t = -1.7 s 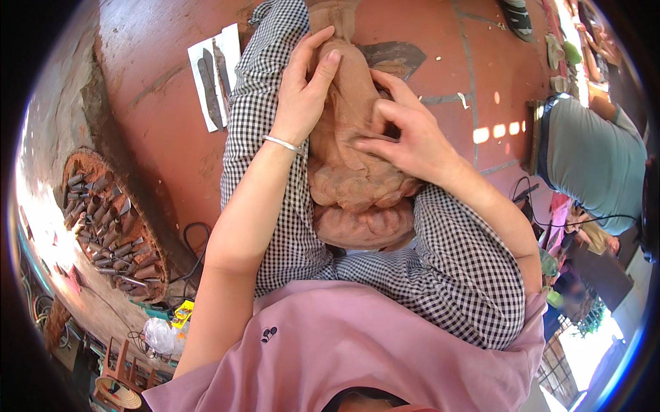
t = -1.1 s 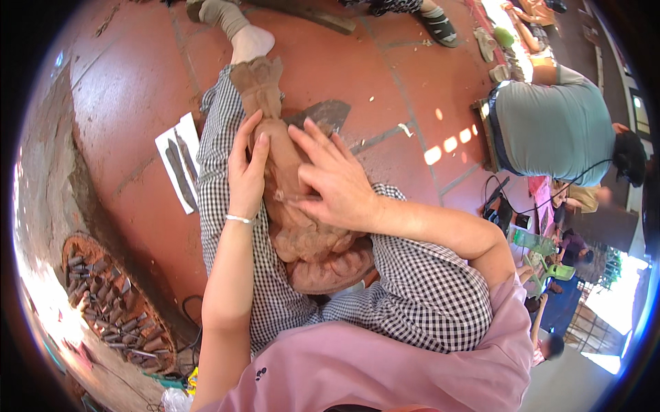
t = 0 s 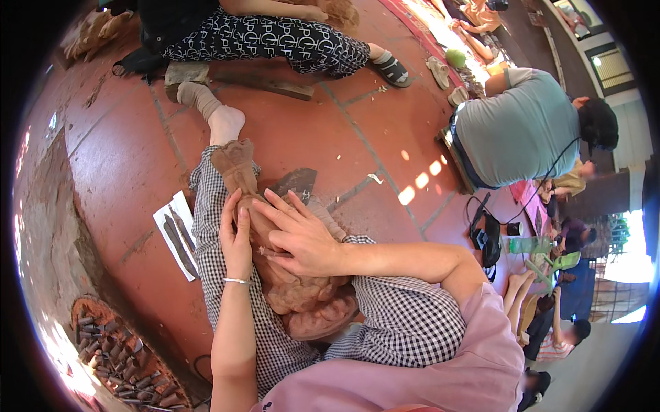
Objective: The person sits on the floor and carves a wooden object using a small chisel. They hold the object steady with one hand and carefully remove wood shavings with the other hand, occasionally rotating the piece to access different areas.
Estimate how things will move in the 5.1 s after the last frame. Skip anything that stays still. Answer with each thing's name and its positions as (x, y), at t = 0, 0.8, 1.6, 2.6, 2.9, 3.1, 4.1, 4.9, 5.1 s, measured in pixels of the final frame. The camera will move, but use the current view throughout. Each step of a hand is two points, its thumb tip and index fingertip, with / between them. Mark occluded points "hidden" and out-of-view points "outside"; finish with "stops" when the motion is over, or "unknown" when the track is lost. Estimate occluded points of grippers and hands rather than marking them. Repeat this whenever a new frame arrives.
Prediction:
carved wooden statue: (284, 263) (282, 265) (296, 254) (291, 257) (289, 252) (289, 252) (293, 254) stops
small folded piece of sandpaper: (268, 252) (269, 255) (314, 206) (288, 238) (250, 248) (272, 252) (296, 240) (288, 233) (283, 244)
left hand: (243, 209)/(240, 192) (239, 209)/(237, 193) (298, 259)/(288, 222) (292, 234)/(281, 224) (246, 238)/(241, 231) (274, 254)/(263, 243) (297, 235)/(289, 240) (298, 230)/(288, 234) (291, 240)/(281, 243)
right hand: (277, 257)/(286, 247) (272, 258)/(278, 249) (316, 207)/(312, 206) (299, 233)/(294, 233) (313, 204)/(305, 208) (307, 213)/(303, 219) (295, 226)/(291, 225) stops

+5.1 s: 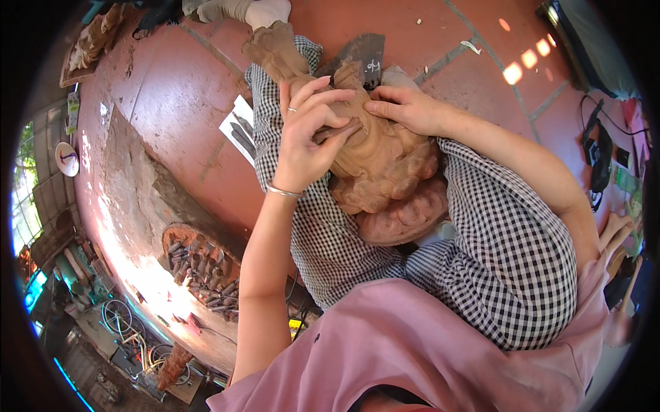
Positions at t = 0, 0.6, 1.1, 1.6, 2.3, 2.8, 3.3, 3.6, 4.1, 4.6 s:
small folded piece of sandpaper: (345, 128) (357, 109) (351, 122) (356, 147) (349, 148) (356, 146) (369, 136) (354, 149) (317, 152) (347, 152)
left hand: (357, 121)/(342, 127) (360, 103)/(351, 108) (357, 113)/(347, 121) (360, 138)/(350, 140) (354, 140)/(339, 150) (360, 139)/(349, 144) (372, 134)/(360, 139) (359, 142)/(347, 146) (317, 149)/(309, 147) (345, 149)/(333, 150)

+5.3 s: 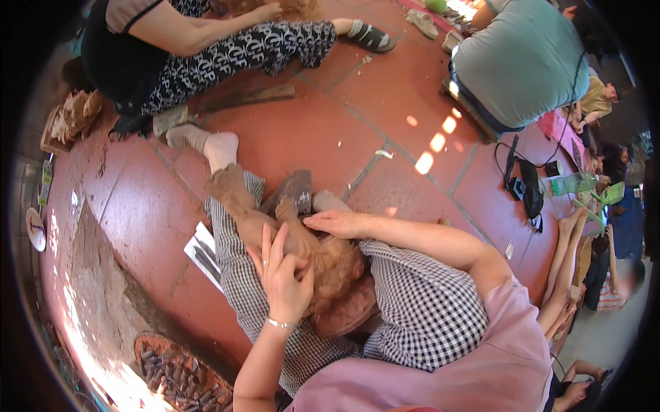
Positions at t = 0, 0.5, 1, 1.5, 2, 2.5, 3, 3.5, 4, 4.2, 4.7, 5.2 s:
small folded piece of sandpaper: (305, 269) hidden hidden hidden hidden hidden hidden (301, 259) (301, 249) (302, 248) (303, 245) (304, 243)
left hand: (307, 262)/(300, 271) (302, 247)/(298, 250) (298, 237)/(293, 239) (289, 224)/(284, 222) (289, 236)/(285, 239) (287, 228)/(283, 230) (286, 228)/(281, 237) (304, 247)/(295, 257) (303, 242)/(293, 252) (303, 236)/(295, 244) (306, 248)/(298, 252) (305, 239)/(297, 246)
right hand: (304, 221)/(303, 233) (312, 221)/(319, 219) (315, 214)/(316, 212) (314, 213)/(320, 218) (315, 212)/(324, 219) (318, 212)/(324, 219) (320, 212)/(324, 218) (322, 210)/(326, 217) stops

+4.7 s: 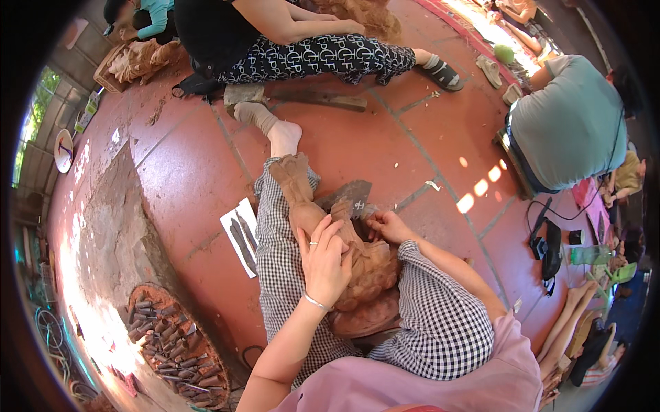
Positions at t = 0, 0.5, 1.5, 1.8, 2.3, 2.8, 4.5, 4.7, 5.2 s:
small folded piece of sandpaper: (348, 244) (350, 242) (351, 231) (351, 227) (349, 230) (341, 245) (320, 236) (299, 232) (339, 235)
left hand: (349, 247)/(342, 249) (351, 239)/(343, 243) (350, 232)/(341, 236) (349, 230)/(341, 233) (349, 232)/(340, 236) (346, 242)/(335, 244) (321, 233)/(316, 233) (294, 222)/(286, 216) (339, 231)/(319, 214)
right hand: (366, 220)/(366, 225) (367, 220)/(366, 224) (368, 220)/(366, 224) (367, 220)/(366, 224) (369, 220)/(367, 224) (369, 220)/(368, 225) (374, 216)/(372, 221) (377, 200)/(374, 205) (349, 240)/(338, 226)

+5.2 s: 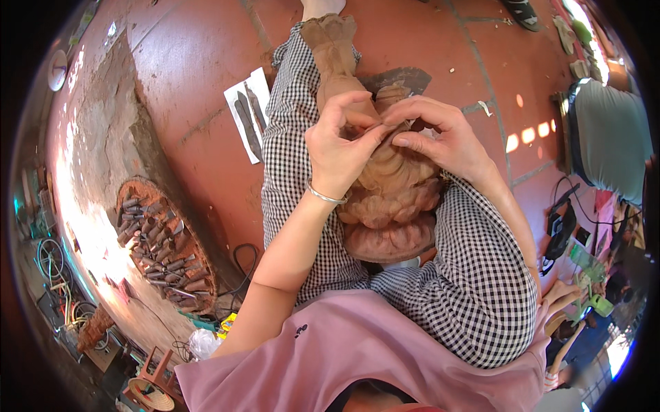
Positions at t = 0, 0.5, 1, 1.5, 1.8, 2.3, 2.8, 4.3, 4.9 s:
small folded piece of sandpaper: (387, 130) (386, 134) (374, 131) (376, 148) (357, 123) (375, 142) (355, 106) (395, 155) (357, 143)
left hand: (386, 125)/(364, 97) (321, 48)/(305, 42) (333, 47)/(320, 43) (335, 49)/(324, 49) (338, 48)/(328, 50) (338, 48)/(329, 52) (338, 47)/(331, 52) (333, 49)/(331, 51) (332, 47)/(332, 49)
right hand: (398, 139)/(389, 118) (400, 142)/(400, 128) (383, 137)/(388, 128) (381, 139)/(391, 139) (366, 123)/(381, 122) (373, 135)/(391, 134) (363, 112)/(376, 111) (392, 154)/(408, 148) (369, 144)/(389, 133)

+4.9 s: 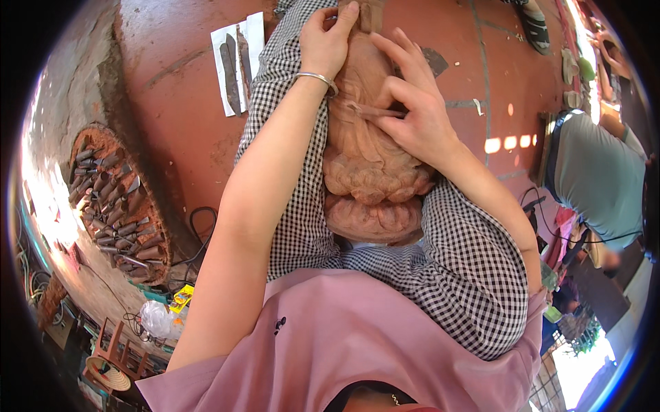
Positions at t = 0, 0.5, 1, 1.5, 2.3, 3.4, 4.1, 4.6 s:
carved wooden statue: (366, 126) (371, 124) (371, 125) (366, 126) (334, 117) (320, 104) stops
small folded piece of sandpaper: (363, 110) (396, 126) (419, 148) (416, 147) (393, 132) (399, 123) stops
left hand: (354, 7)/(348, 10) (351, 8)/(347, 14) (348, 7)/(339, 13) (344, 8)/(336, 14) (322, 5)/(319, 10) outside/(317, 8) (315, 1)/(321, 13) (313, 1)/(320, 10)
right hand: (374, 114)/(402, 108) (395, 122)/(417, 117) (416, 143)/(434, 144) (411, 145)/(431, 143) (391, 137)/(400, 121) (392, 135)/(403, 130) (400, 138)/(411, 137) (399, 132)/(408, 124)

